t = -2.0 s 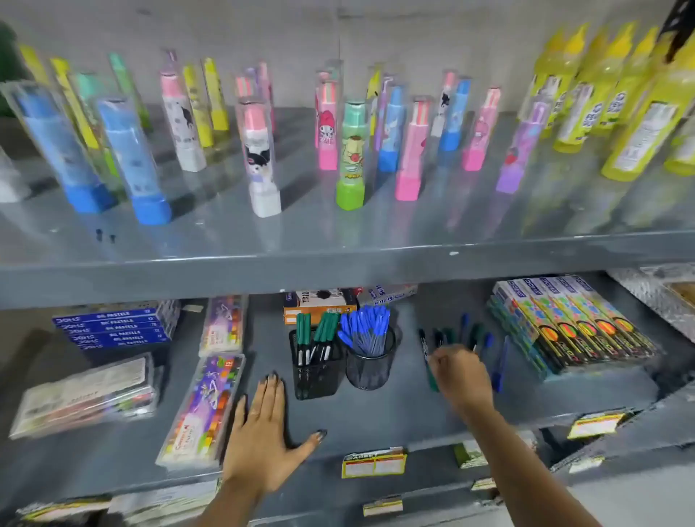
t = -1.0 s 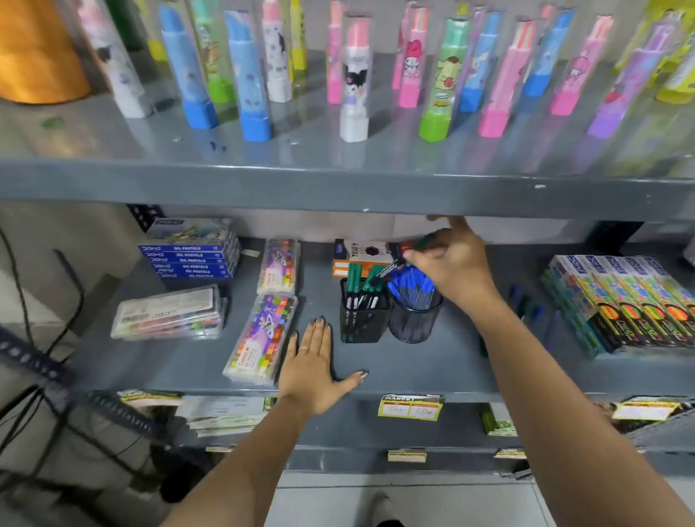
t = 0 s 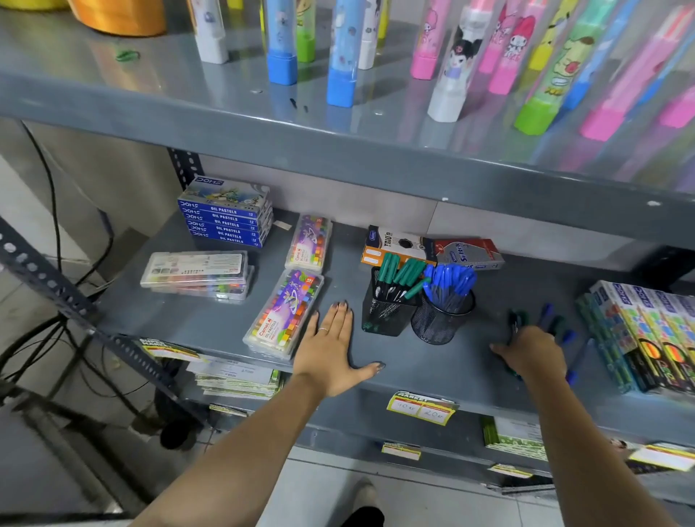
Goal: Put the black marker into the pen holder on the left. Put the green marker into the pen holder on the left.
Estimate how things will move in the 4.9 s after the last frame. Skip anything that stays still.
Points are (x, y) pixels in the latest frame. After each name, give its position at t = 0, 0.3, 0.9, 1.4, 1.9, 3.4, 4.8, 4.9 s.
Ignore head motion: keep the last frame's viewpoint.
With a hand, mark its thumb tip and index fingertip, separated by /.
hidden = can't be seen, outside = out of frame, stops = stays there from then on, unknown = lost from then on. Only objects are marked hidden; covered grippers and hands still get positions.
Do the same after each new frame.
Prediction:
black marker with green cap: (513, 328) (515, 332) (514, 253) (395, 284) hidden hidden hidden hidden
black marker with green cap: (523, 323) (523, 323) (523, 323) (523, 323) (523, 323) (528, 330) (406, 277) hidden
right hand: (490, 346)/(518, 356) (501, 358)/(521, 364) (532, 252)/(556, 240) (391, 274)/(399, 258) (437, 294)/(440, 291) (535, 338)/(540, 346) (416, 264)/(419, 243) (465, 266)/(461, 258)

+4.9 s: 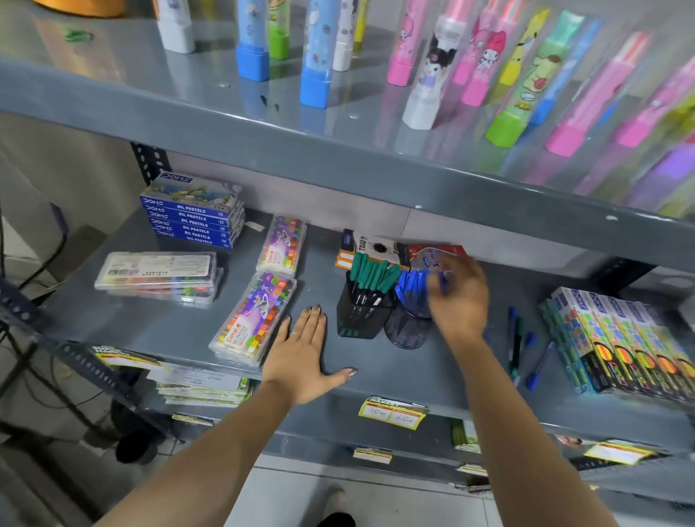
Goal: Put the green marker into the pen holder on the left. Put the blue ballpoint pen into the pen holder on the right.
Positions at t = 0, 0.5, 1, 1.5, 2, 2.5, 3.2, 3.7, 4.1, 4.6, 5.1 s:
black marker with green cap: (516, 349) (516, 345) (525, 325) (406, 267) (379, 288) hidden hidden hidden hidden hidden hidden
blue ballpoint pen: (490, 354) (490, 354) (490, 354) (490, 354) (490, 354) (488, 349) (503, 284) (419, 289) hidden hidden hidden
blue ballpoint pen: (525, 352) (525, 352) (525, 352) (525, 352) (525, 352) (525, 352) (525, 352) (525, 352) (530, 347) (533, 326) (440, 293)
right hand: (437, 272)/(433, 264) (514, 352)/(523, 355) (515, 328)/(549, 317) (403, 269)/(430, 228) (375, 287)/(387, 267) (479, 366)/(491, 380) (525, 278)/(557, 266) (419, 295)/(428, 284) (528, 351)/(535, 352) (527, 324)/(572, 297) (437, 294)/(453, 273)

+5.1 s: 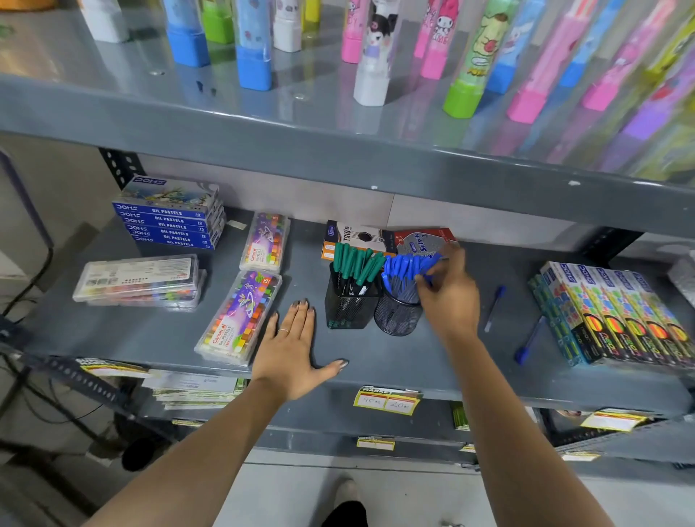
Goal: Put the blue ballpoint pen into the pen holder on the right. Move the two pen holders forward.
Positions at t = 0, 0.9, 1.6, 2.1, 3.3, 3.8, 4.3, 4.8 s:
blue ballpoint pen: (424, 277) (424, 294) hidden hidden hidden hidden hidden hidden
blue ballpoint pen: (493, 308) (490, 324) (416, 273) hidden hidden hidden hidden hidden
blue ballpoint pen: (530, 339) (530, 339) (530, 339) (530, 339) (472, 262) (414, 280) hidden hidden
left hand: (343, 357)/(310, 303) (343, 357)/(309, 303) (343, 356)/(309, 304) (343, 356)/(310, 303) (343, 356)/(310, 303) (343, 356)/(309, 302) (368, 323)/(343, 265) (361, 326)/(344, 285)
right hand: (423, 278)/(437, 256) (491, 312)/(498, 316) (422, 273)/(436, 243) (446, 282)/(456, 261) (504, 257)/(505, 230) (421, 278)/(417, 272) (391, 322)/(449, 275) (395, 327)/(413, 305)

